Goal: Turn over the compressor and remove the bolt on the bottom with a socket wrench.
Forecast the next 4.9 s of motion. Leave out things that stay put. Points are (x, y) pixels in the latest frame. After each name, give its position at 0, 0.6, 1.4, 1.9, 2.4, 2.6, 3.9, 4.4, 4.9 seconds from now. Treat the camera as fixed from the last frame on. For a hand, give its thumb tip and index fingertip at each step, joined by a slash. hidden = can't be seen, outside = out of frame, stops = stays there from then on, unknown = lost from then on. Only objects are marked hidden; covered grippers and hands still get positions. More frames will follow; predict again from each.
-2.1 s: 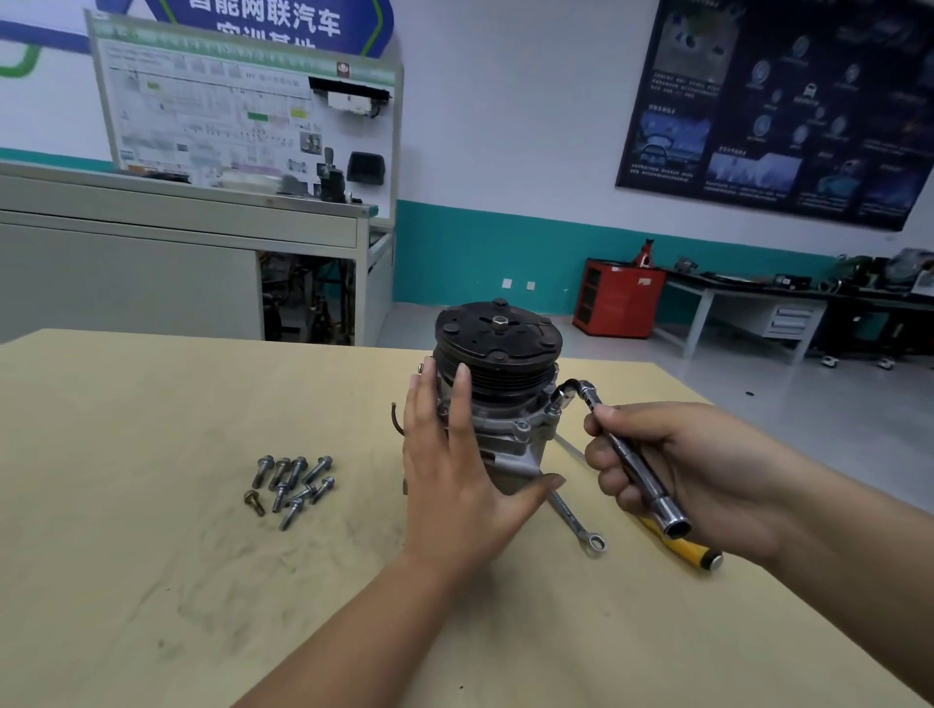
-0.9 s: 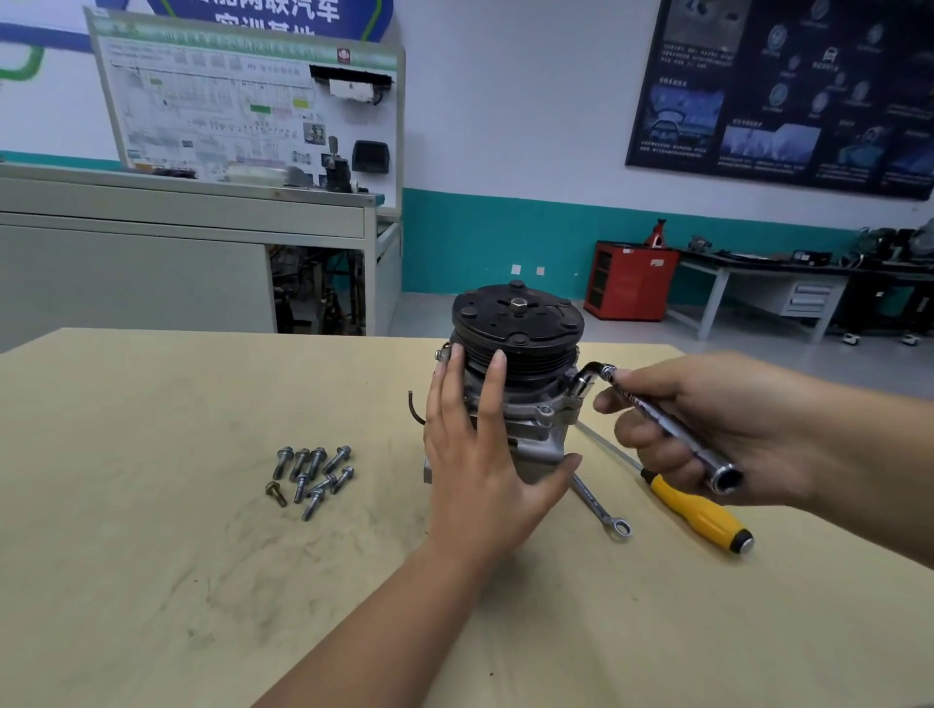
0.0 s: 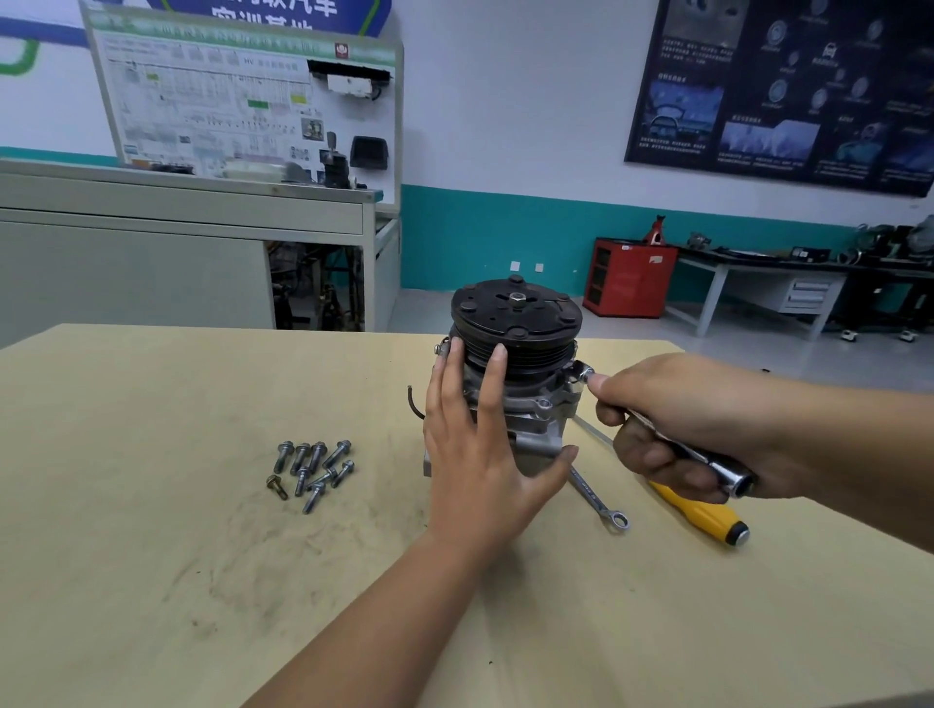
chrome L-shaped socket wrench: (657, 429) (640, 418) (624, 429) (675, 421) (657, 358) (634, 344) (594, 296) (599, 294) (603, 296)
left hand: (575, 433)/(495, 341) (572, 437)/(496, 340) (574, 445)/(496, 342) (571, 437)/(500, 341) (569, 438)/(505, 345) (571, 438)/(506, 346) (569, 441)/(503, 347) (552, 267)/(540, 238) (607, 262)/(637, 262)
right hand: (584, 375)/(611, 421) (604, 383)/(616, 386) (594, 362)/(603, 388) (610, 398)/(615, 429) (635, 360)/(656, 375) (626, 345)/(617, 352) (572, 301)/(572, 288) (577, 300)/(576, 286) (582, 302)/(585, 288)

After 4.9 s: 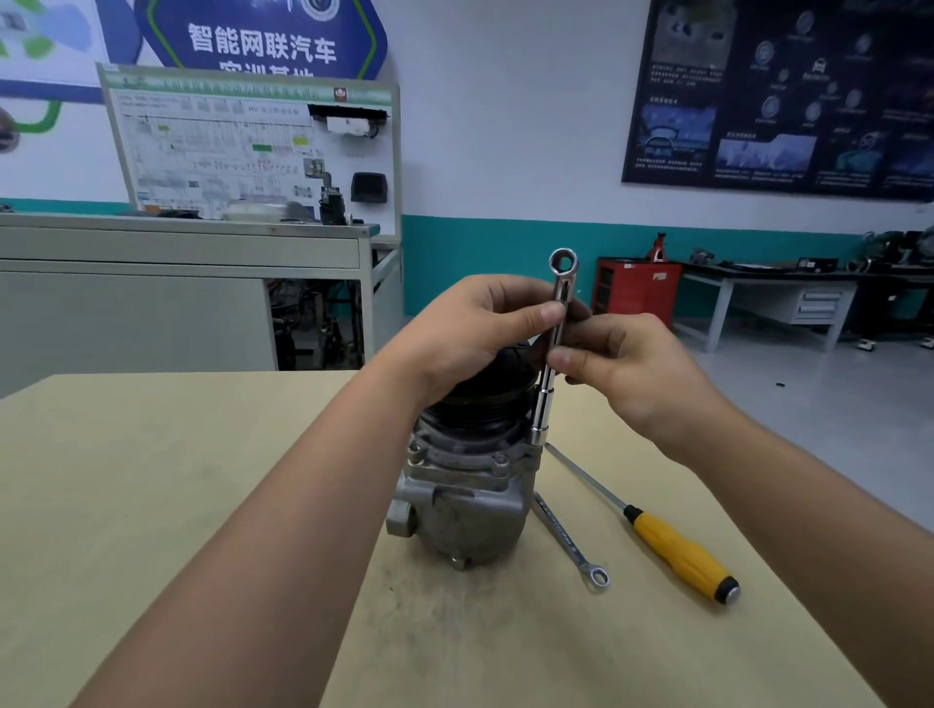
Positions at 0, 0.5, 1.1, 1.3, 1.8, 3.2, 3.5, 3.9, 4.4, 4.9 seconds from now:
left hand: (556, 312)/(584, 312) (559, 315)/(571, 322) (566, 324)/(540, 323) (555, 327)/(573, 326) (560, 332)/(579, 334) (567, 336)/(574, 339) (548, 325)/(580, 321) (554, 334)/(566, 333) (570, 348)/(550, 331) (567, 342)/(568, 332)
right hand: (535, 352)/(530, 342) (519, 437)/(530, 419) (520, 434)/(535, 427) (528, 432)/(529, 424) (537, 433)/(523, 425) (522, 439)/(529, 440) (529, 438)/(526, 436) (540, 433)/(518, 423) (516, 442)/(535, 429) (529, 435)/(528, 423)

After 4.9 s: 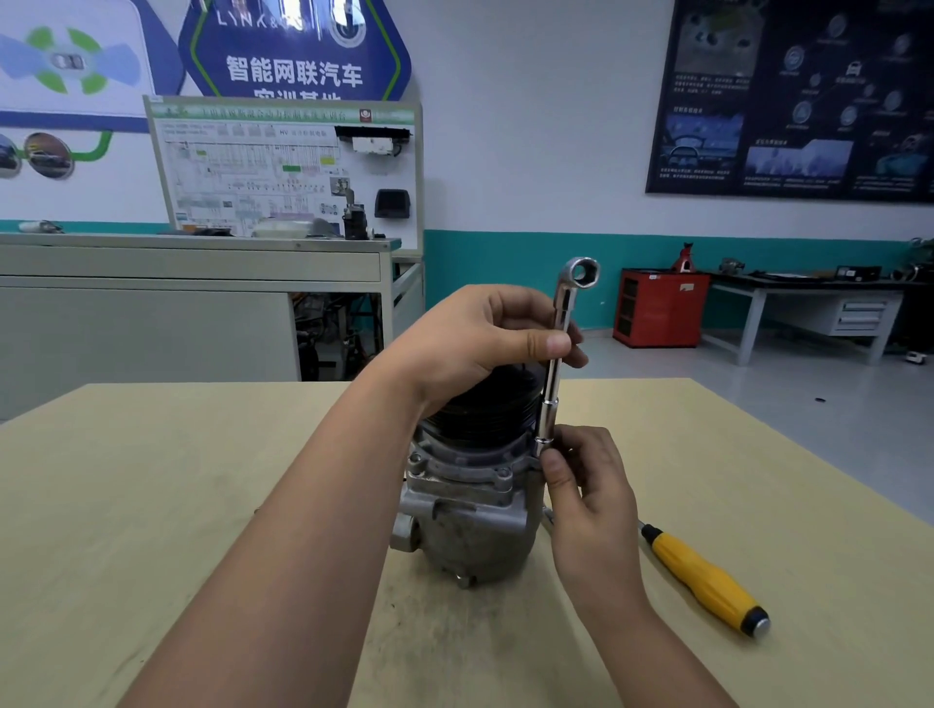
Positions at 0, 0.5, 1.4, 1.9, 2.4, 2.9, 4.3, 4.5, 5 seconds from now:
left hand: (573, 348)/(574, 338) (560, 359)/(574, 344) (561, 336)/(586, 339) (564, 339)/(566, 334) (563, 331)/(584, 333) (565, 346)/(568, 333) (569, 350)/(554, 329) (572, 350)/(564, 335) (560, 345)/(591, 326)
right hand: (538, 447)/(534, 434) (548, 441)/(528, 434) (537, 447)/(525, 436) (523, 450)/(532, 434) (536, 446)/(524, 437) (524, 450)/(534, 431) (518, 455)/(539, 433) (532, 449)/(539, 438) (541, 443)/(525, 435)

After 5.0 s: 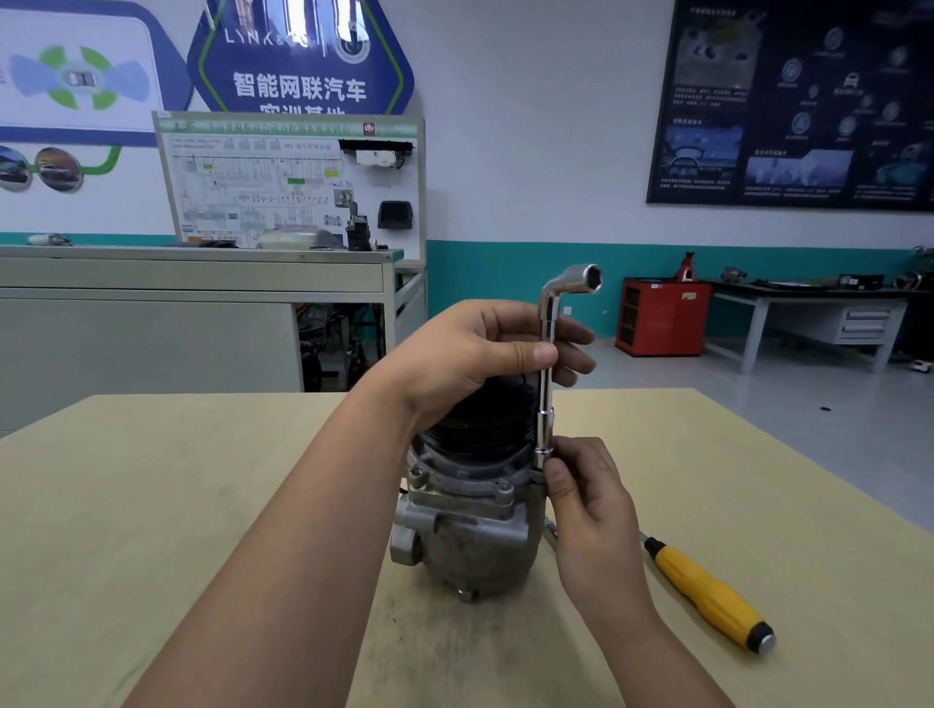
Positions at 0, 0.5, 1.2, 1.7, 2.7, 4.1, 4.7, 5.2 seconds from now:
left hand: (560, 359)/(590, 341) (568, 368)/(573, 353) (558, 360)/(587, 341) (564, 375)/(564, 349) (559, 370)/(575, 359) (565, 371)/(569, 356) (562, 369)/(574, 351) (566, 371)/(545, 352)
right hand: (542, 455)/(526, 448) (520, 464)/(538, 444) (540, 456)/(528, 442) (532, 458)/(541, 449) (551, 452)/(520, 446) (530, 463)/(528, 443) (540, 455)/(522, 448) (524, 463)/(531, 442)

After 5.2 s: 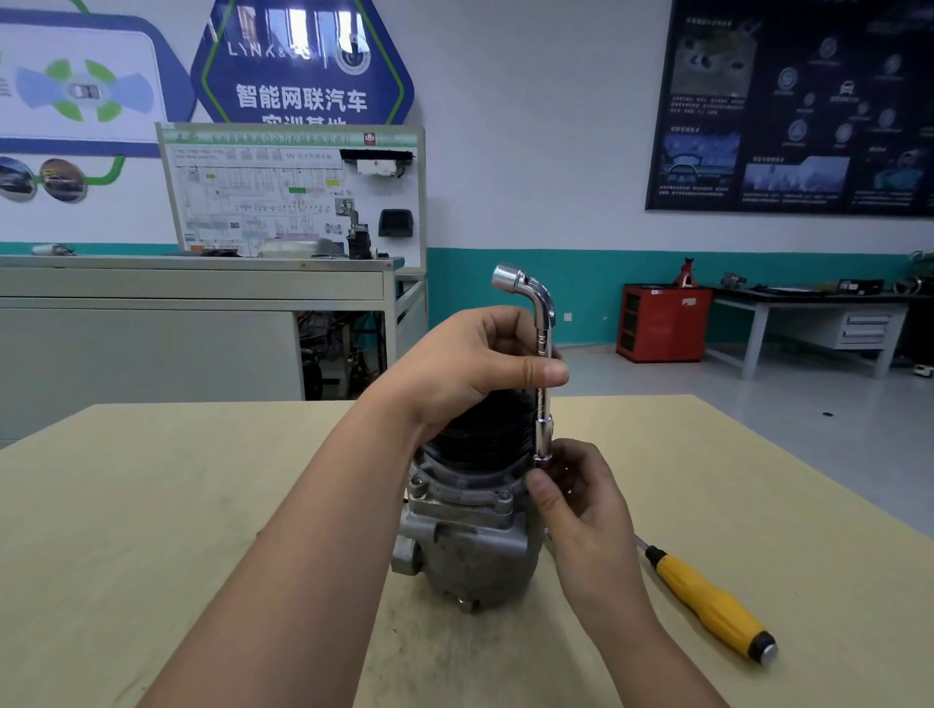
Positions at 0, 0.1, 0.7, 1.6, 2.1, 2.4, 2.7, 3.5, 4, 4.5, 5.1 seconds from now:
left hand: (563, 381)/(543, 362) (567, 382)/(540, 361) (564, 369)/(591, 362) (556, 359)/(580, 356) (562, 367)/(540, 359) (559, 361)/(573, 361) (551, 349)/(571, 349) (553, 346)/(568, 346) (559, 358)/(565, 342) (552, 358)/(565, 352) (556, 365)/(545, 352)
right hand: (523, 473)/(530, 451) (515, 473)/(527, 450) (543, 459)/(518, 460) (539, 462)/(519, 455) (513, 472)/(529, 445) (531, 467)/(527, 451) (542, 459)/(521, 461) (552, 458)/(521, 454) (537, 471)/(532, 451) (539, 466)/(528, 452) (531, 471)/(524, 447)

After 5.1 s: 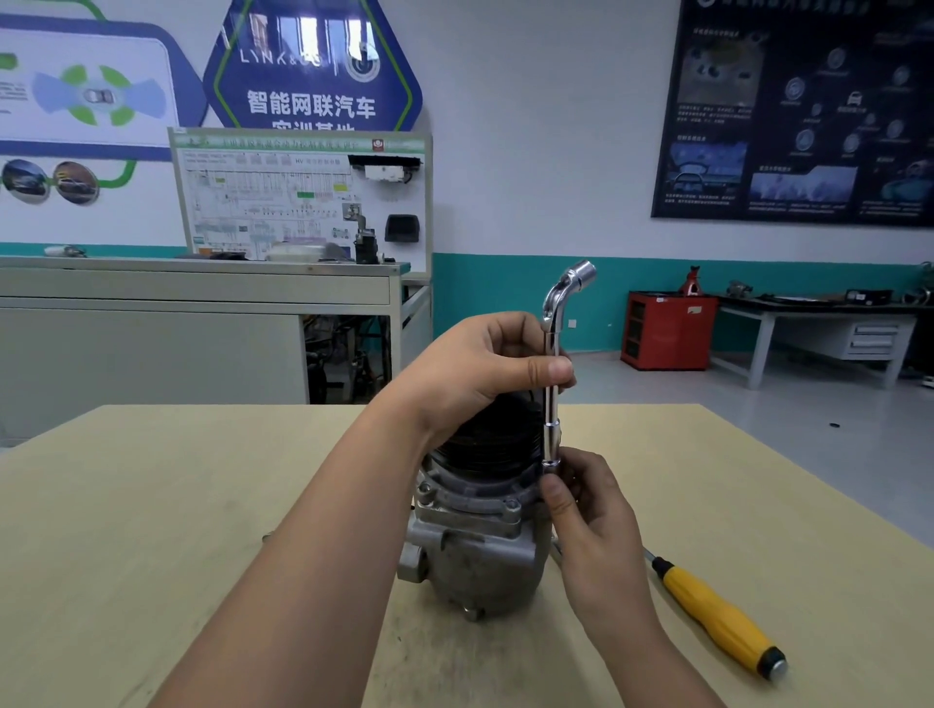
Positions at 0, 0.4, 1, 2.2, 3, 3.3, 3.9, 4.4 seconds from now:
left hand: (566, 375)/(555, 362) (569, 367)/(593, 354) (568, 383)/(563, 364) (568, 385)/(563, 371) (566, 385)/(566, 371) (568, 383)/(545, 365) (565, 375)/(542, 358) (561, 363)/(541, 351)
right hand: (539, 480)/(532, 456) (549, 475)/(530, 457) (538, 482)/(536, 457) (536, 482)/(532, 456) (556, 474)/(532, 472) (571, 471)/(533, 464) (572, 471)/(534, 466) (554, 477)/(531, 462)

